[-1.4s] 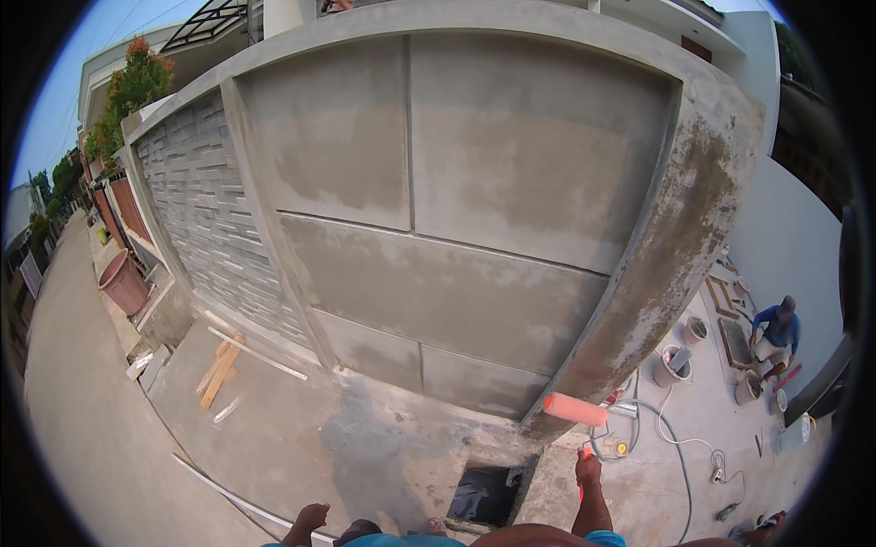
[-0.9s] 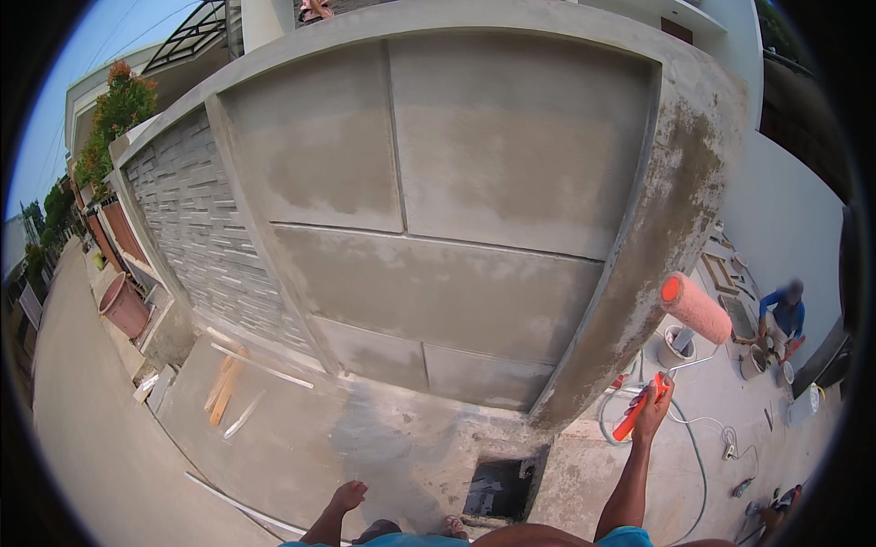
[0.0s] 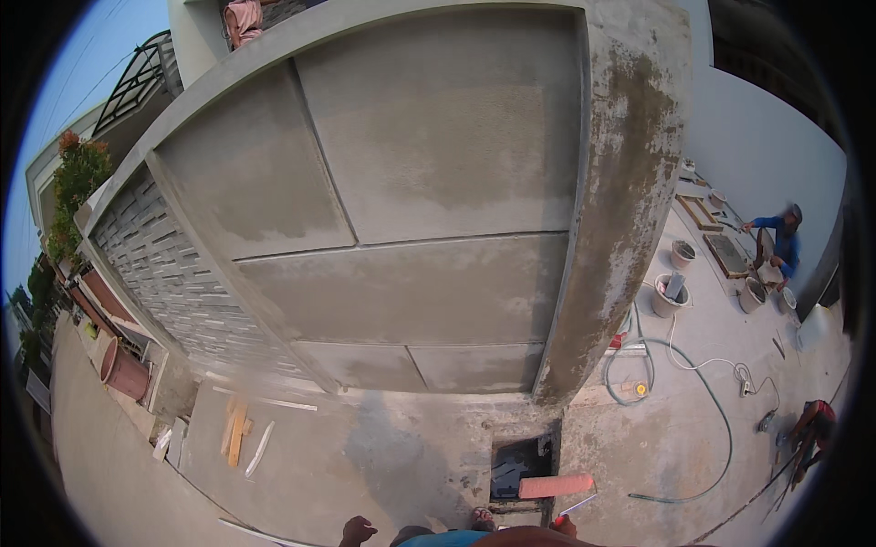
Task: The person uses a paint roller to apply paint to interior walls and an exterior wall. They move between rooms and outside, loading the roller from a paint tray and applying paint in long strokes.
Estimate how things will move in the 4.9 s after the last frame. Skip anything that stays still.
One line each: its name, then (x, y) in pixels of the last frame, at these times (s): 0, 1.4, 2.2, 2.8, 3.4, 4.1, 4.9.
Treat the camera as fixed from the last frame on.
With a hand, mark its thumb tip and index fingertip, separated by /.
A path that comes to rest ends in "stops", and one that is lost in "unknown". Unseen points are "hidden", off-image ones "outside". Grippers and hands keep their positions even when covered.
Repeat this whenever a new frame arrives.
paint roller with orange handle: (557, 487) (503, 500) (482, 546) hidden hidden hidden (696, 501)
left hand: (378, 528)/(370, 527) outside (423, 513)/(443, 514) outside unknown
right hand: (553, 524)/(562, 518) (492, 540)/(510, 528) outside unknown

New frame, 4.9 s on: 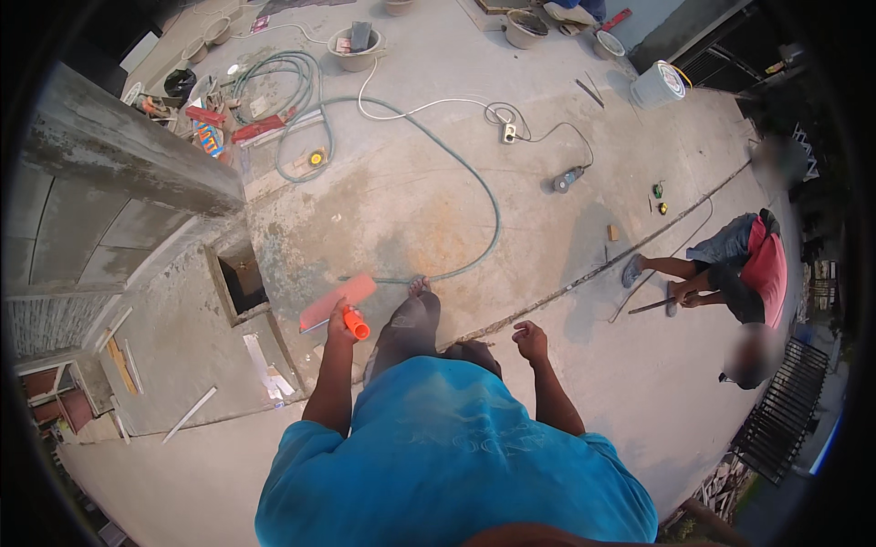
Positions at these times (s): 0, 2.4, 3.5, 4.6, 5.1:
paint roller with orange handle: (338, 302) (252, 20) (168, 14) outside outside
left hand: (345, 295)/(347, 303) (260, 14)/(261, 15) (176, 8)/(178, 8) outside outside
right hand: (517, 335)/(517, 328) outside outside outside outside

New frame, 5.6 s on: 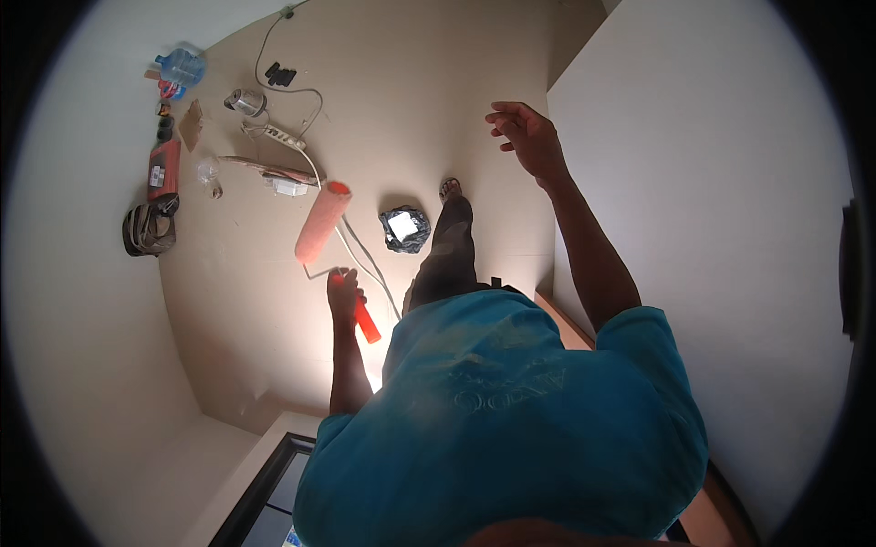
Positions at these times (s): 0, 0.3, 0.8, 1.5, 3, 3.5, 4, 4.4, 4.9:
paint roller with orange handle: (323, 223) outside outside outside outside outside outside hidden hidden
left hand: (355, 269)/(349, 270) (422, 65)/(416, 57) outside outside outside outside outside unknown
right hand: (493, 124)/(495, 106) (507, 24)/(524, 8) outside outside outside outside outside unknown

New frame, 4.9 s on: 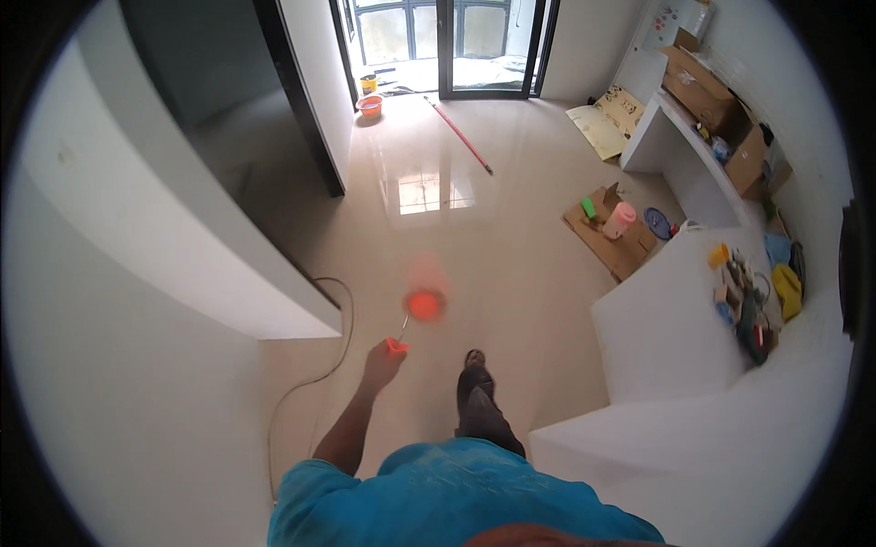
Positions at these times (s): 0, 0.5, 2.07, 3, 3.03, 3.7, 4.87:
paint roller with orange handle: (426, 305) (400, 199) (428, 62) (416, 54) (416, 56) (410, 77) (449, 69)
black paint tray with gray paint: hidden hidden (389, 88) (389, 88) (389, 88) (389, 89) (422, 69)
left hand: (405, 364)/(404, 369) (414, 246)/(417, 255) (386, 70)/(386, 74) (380, 72)/(381, 76) (380, 73)/(381, 77) (376, 96)/(374, 98) (410, 80)/(411, 81)
right hand: (545, 490)/(547, 492) (495, 195)/(495, 194) (437, 69)/(443, 69) (412, 60)/(416, 62) (412, 62)/(416, 63) (402, 88)/(405, 88) (435, 77)/(441, 77)

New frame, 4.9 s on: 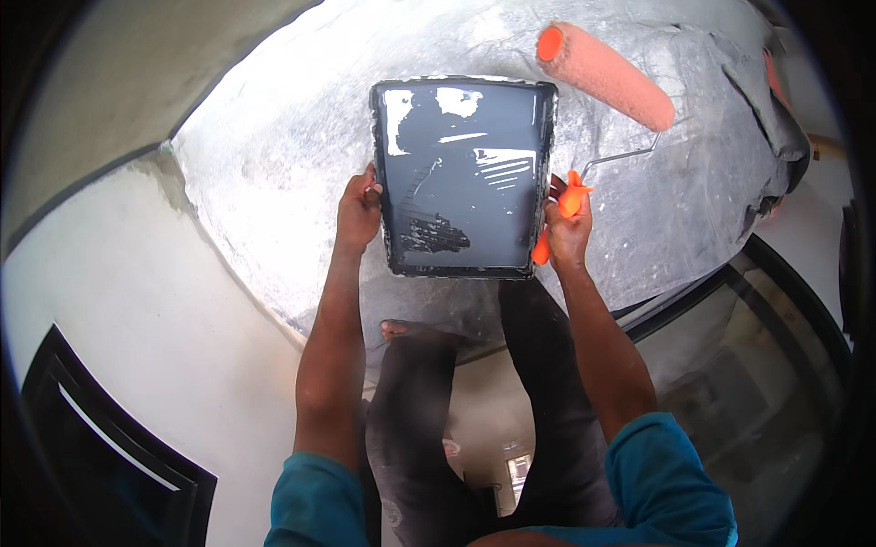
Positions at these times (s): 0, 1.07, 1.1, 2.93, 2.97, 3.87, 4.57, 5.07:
paint roller with orange handle: (605, 77) (706, 197) (707, 201) (643, 141) (646, 135) (653, 133) (689, 115) (700, 113)
black paint tray with gray paint: (461, 178) (611, 144) (613, 146) (667, 119) stops
left hand: (377, 187)/(376, 165) (566, 96)/(567, 88) (568, 94)/(570, 85) (336, 265)/(332, 264) (332, 266)/(328, 262) (284, 340)/(296, 347) (277, 386)/(274, 368) (350, 461)/(287, 366)
right hand: (547, 203)/(567, 172) (640, 196)/(652, 197) (640, 194)/(652, 195) (609, 190)/(590, 204) (613, 184)/(594, 199) (628, 182)/(603, 200) (665, 151)/(642, 168) (673, 147)/(656, 165)

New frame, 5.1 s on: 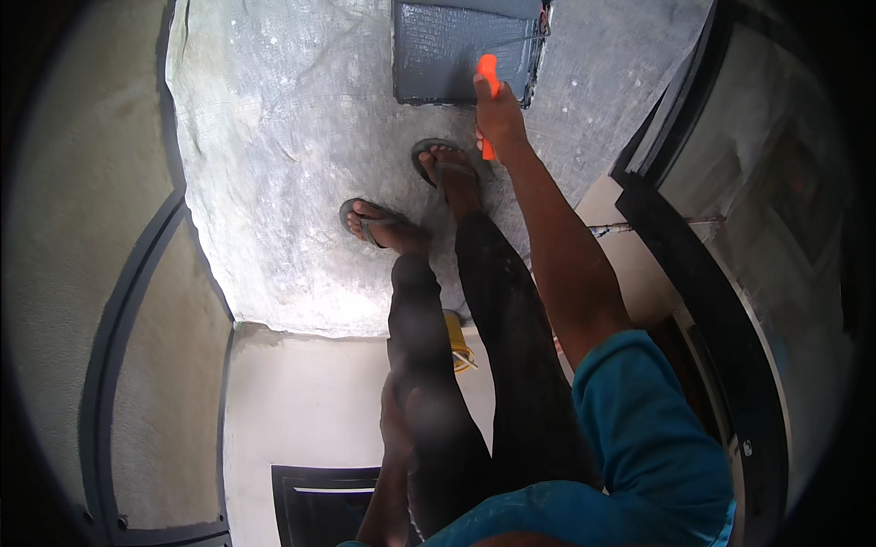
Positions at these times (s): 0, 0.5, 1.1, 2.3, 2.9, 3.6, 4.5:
paint roller with orange handle: (476, 8) (472, 6) (474, 24) (455, 9) (201, 427) (206, 506) (197, 390)
left hand: (415, 392)/(391, 374) (402, 381)/(383, 364) (399, 381)/(384, 365) (457, 411)/(421, 404) (455, 361)/(433, 361) (455, 401)/(426, 393) (298, 392)/(292, 389)
right hand: (477, 84)/(481, 105) (476, 95)/(483, 110) (476, 119)/(499, 118) (536, 120)/(528, 132) (294, 438)/(283, 421) (259, 480)/(255, 469) (252, 366)/(250, 355)

